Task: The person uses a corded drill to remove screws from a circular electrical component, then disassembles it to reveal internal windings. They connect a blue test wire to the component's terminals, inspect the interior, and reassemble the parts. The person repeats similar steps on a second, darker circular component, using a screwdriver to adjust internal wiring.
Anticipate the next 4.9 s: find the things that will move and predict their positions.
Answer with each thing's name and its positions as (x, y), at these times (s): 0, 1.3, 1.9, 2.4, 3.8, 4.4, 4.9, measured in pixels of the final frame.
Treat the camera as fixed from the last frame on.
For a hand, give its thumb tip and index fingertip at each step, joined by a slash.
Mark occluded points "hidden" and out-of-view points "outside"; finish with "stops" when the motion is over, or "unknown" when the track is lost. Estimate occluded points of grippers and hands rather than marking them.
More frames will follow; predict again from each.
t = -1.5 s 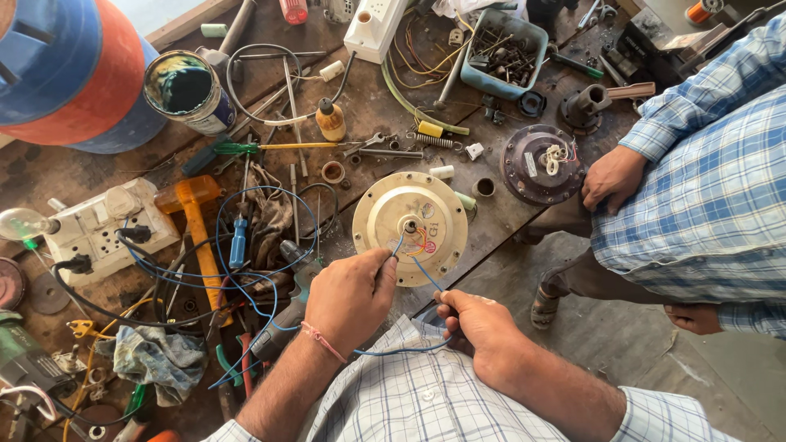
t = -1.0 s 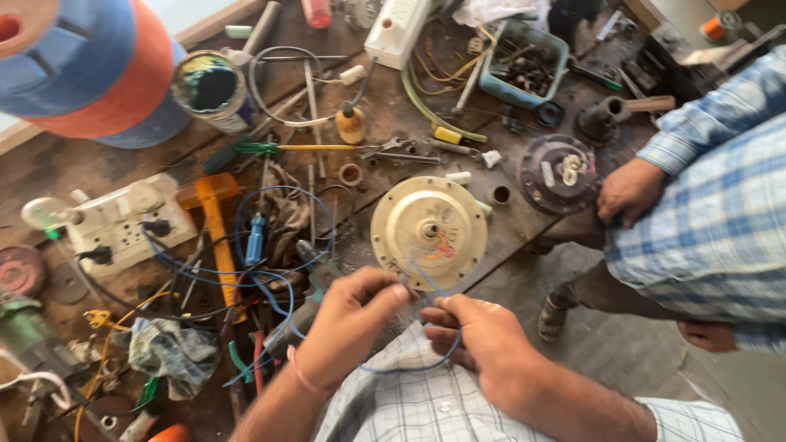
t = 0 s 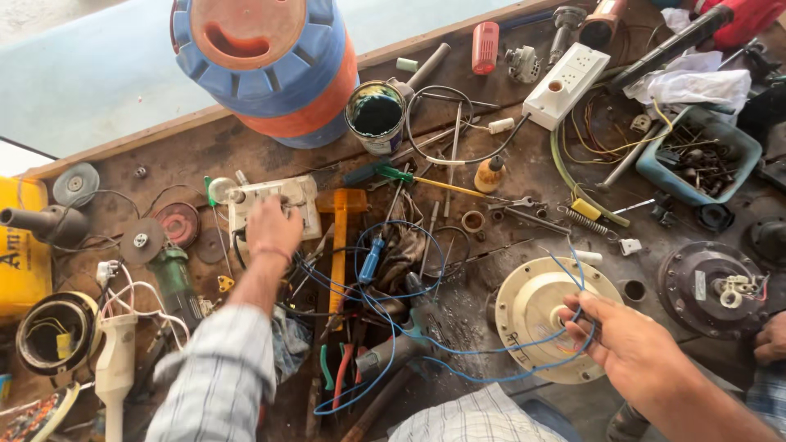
blue test wire: (395, 329) (378, 340) (353, 322) (369, 321) stops
cream motor half with copper windings: (559, 319) (559, 319) (559, 319) (559, 319) (539, 347) (535, 363) (532, 359)
cream bowl-shaped motor cover: hidden hidden hidden hidden (563, 326) (601, 268) (607, 269)
left hand: (299, 209)/(286, 203) (401, 345)/(405, 331) (335, 280)/(301, 258) (467, 326)/(459, 319) (501, 310)/(538, 324) (519, 309)/(582, 312) (509, 311)/(571, 310)
right hand: (587, 298)/(572, 299) (467, 327)/(458, 331) (646, 368)/(632, 371) (618, 340)/(604, 340) (580, 336)/(575, 336) (625, 295)/(620, 295) (622, 292)/(620, 293)

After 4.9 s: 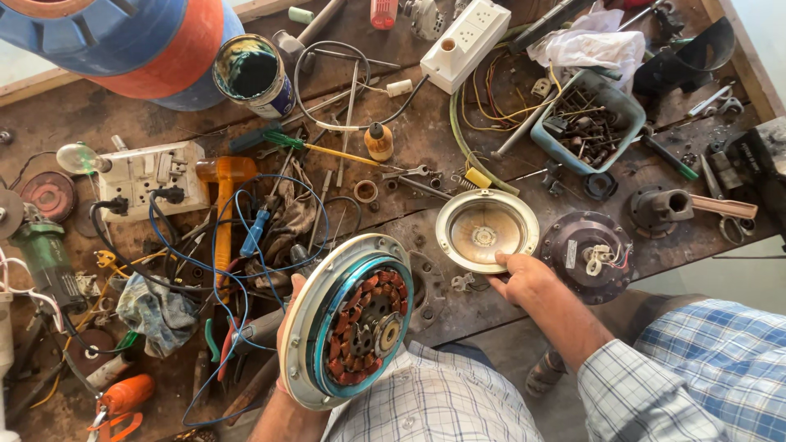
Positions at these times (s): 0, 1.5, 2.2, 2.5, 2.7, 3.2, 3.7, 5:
cream motor half with copper windings: (349, 322) (385, 327) (395, 318) (398, 319) (401, 321) (410, 321) (412, 307) (411, 313)
left hand: (297, 277)/(348, 277) (288, 298)/(352, 302) (313, 286)/(363, 297) (320, 286)/(364, 302) (329, 289)/(369, 303) (340, 294)/(375, 320) (342, 282)/(368, 324) (382, 277)/(373, 276)
right hand: (498, 253)/(501, 253) (445, 290)/(419, 292) (454, 308)/(419, 305) (455, 304)/(421, 305) (448, 299)/(419, 303) (465, 301)/(438, 300) (439, 276)/(424, 277) (431, 281)/(422, 282)

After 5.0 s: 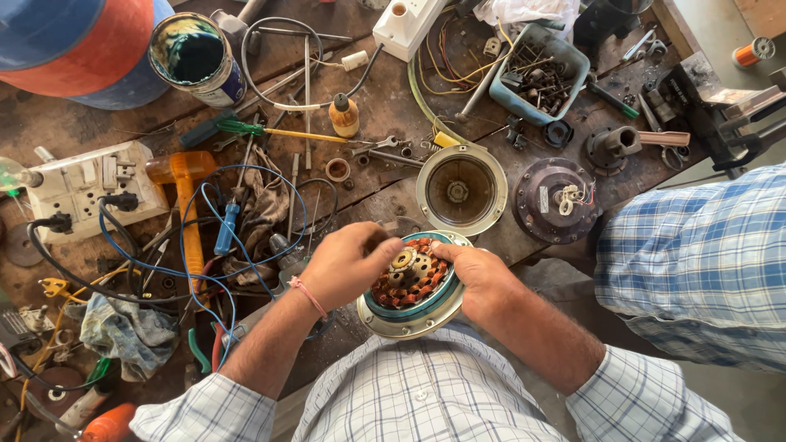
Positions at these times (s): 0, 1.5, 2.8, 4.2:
cream motor half with copper windings: (413, 282) (413, 283) (398, 273) (365, 180)
left hand: (400, 242)/(385, 246) (372, 234)/(374, 251) (333, 259)/(358, 262) (333, 179)/(329, 179)
right hand: (436, 243)/(426, 247) (437, 244)/(428, 247) (440, 241)/(417, 247) (470, 221)/(467, 226)

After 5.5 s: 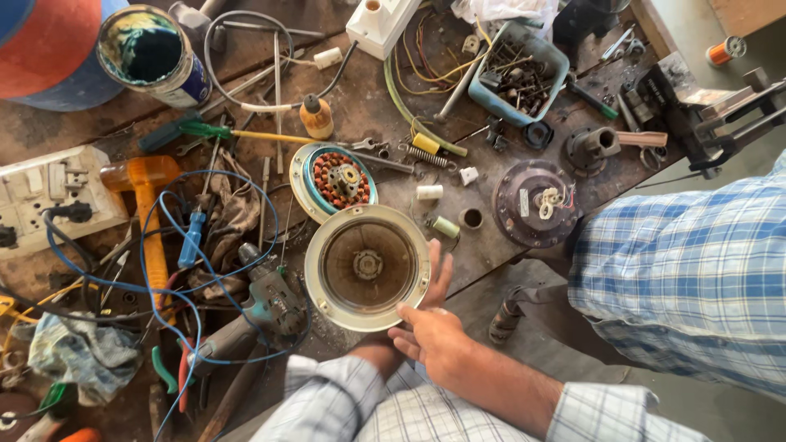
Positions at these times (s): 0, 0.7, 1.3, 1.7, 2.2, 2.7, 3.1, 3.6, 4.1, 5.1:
cream bowl-shaped motor cover: (367, 266) (393, 275) stops
small white terminal connector: hidden hidden (387, 263) (385, 271) (383, 279) (382, 287) stops
left hand: (434, 297)/(440, 276) (398, 346)/(396, 328) (395, 279)/(386, 255) (420, 216)/(422, 208) (447, 201)/(448, 201) (438, 216)/(442, 214) (442, 212)/(444, 211) (411, 242)/(399, 235) (369, 227)/(362, 216) (304, 179)/(307, 191)
right hand: (400, 306)/(405, 311) (471, 280)/(465, 284) (432, 257)/(424, 259) (437, 281)/(431, 287) (394, 300)/(390, 302) (395, 296)/(394, 301) (425, 292)/(421, 301) (465, 260)/(455, 270) (456, 252)/(454, 255) (420, 311)/(406, 318)

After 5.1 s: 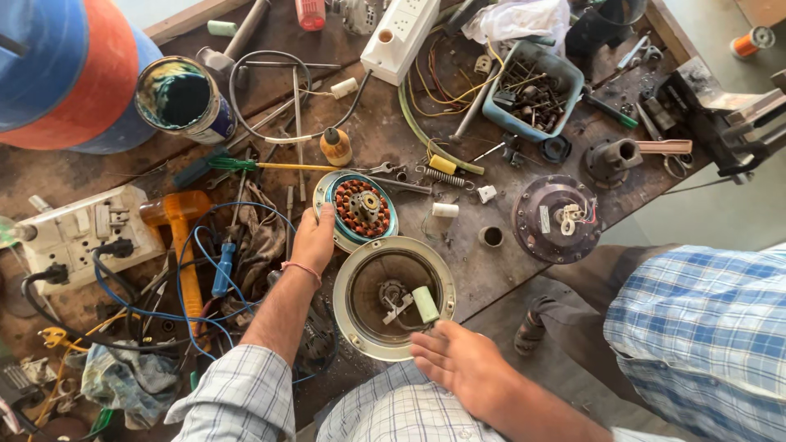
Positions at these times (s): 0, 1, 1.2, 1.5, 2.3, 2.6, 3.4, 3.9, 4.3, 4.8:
cream motor half with copper windings: (357, 209) (408, 133) (409, 118) (403, 115) (411, 115) (401, 110) stops
cream bowl-shaped motor cover: (393, 297) (496, 209) (500, 153) (474, 101) (466, 75) (459, 64) stops
dark brown fan motor: (556, 219) (556, 219) (556, 219) (556, 219) (556, 219) (556, 219) (554, 216) (556, 255) (424, 297) (411, 286)
pale green capacitor: (425, 304) (510, 225) (508, 171) (484, 116) (472, 87) (465, 75) stops
small white terminal connector: (398, 308) (487, 212) (487, 160) (463, 110) (455, 80) (447, 72) stops
left hand: (326, 205)/(329, 215) (383, 125)/(394, 130) (392, 110)/(400, 115) (390, 114)/(397, 116) (403, 114)/(401, 113) (412, 135)/(404, 132) (417, 255)/(414, 246) (361, 336)/(361, 324) (359, 355)/(358, 339) (353, 354)/(339, 318)
right hand: (443, 331)/(429, 338) (523, 258)/(517, 256) (513, 200)/(511, 200) (487, 143)/(486, 145) (479, 108)/(467, 119) (506, 205)/(497, 209) (566, 198)/(564, 208) (560, 237)/(563, 249) (437, 276)/(440, 287) (414, 266)/(407, 282)

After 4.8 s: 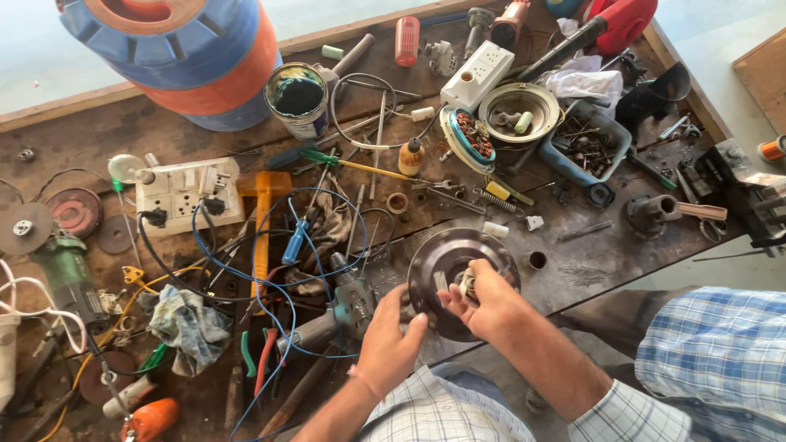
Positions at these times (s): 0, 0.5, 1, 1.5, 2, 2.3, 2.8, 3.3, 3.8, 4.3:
blue test wire: (280, 290) (280, 290) (292, 309) (295, 328) (300, 362) (295, 315) (294, 308) (289, 295) (296, 292) (298, 292)
left hand: (422, 317)/(409, 286) (323, 306)/(324, 292) (293, 336)/(282, 333) (369, 376)/(367, 370) (306, 262)/(300, 266) (338, 284)/(336, 292) (361, 368)/(346, 369) (207, 180)/(199, 159) (217, 172)/(198, 163) (254, 160)/(241, 154)
right hand: (470, 263)/(461, 279) (487, 266)/(469, 284) (493, 267)/(471, 297) (450, 353)/(435, 367) (408, 356)/(398, 354) (418, 328)/(406, 324) (379, 285)/(370, 289) (407, 310)/(402, 315) (401, 314)/(398, 317) (411, 308)/(401, 311)

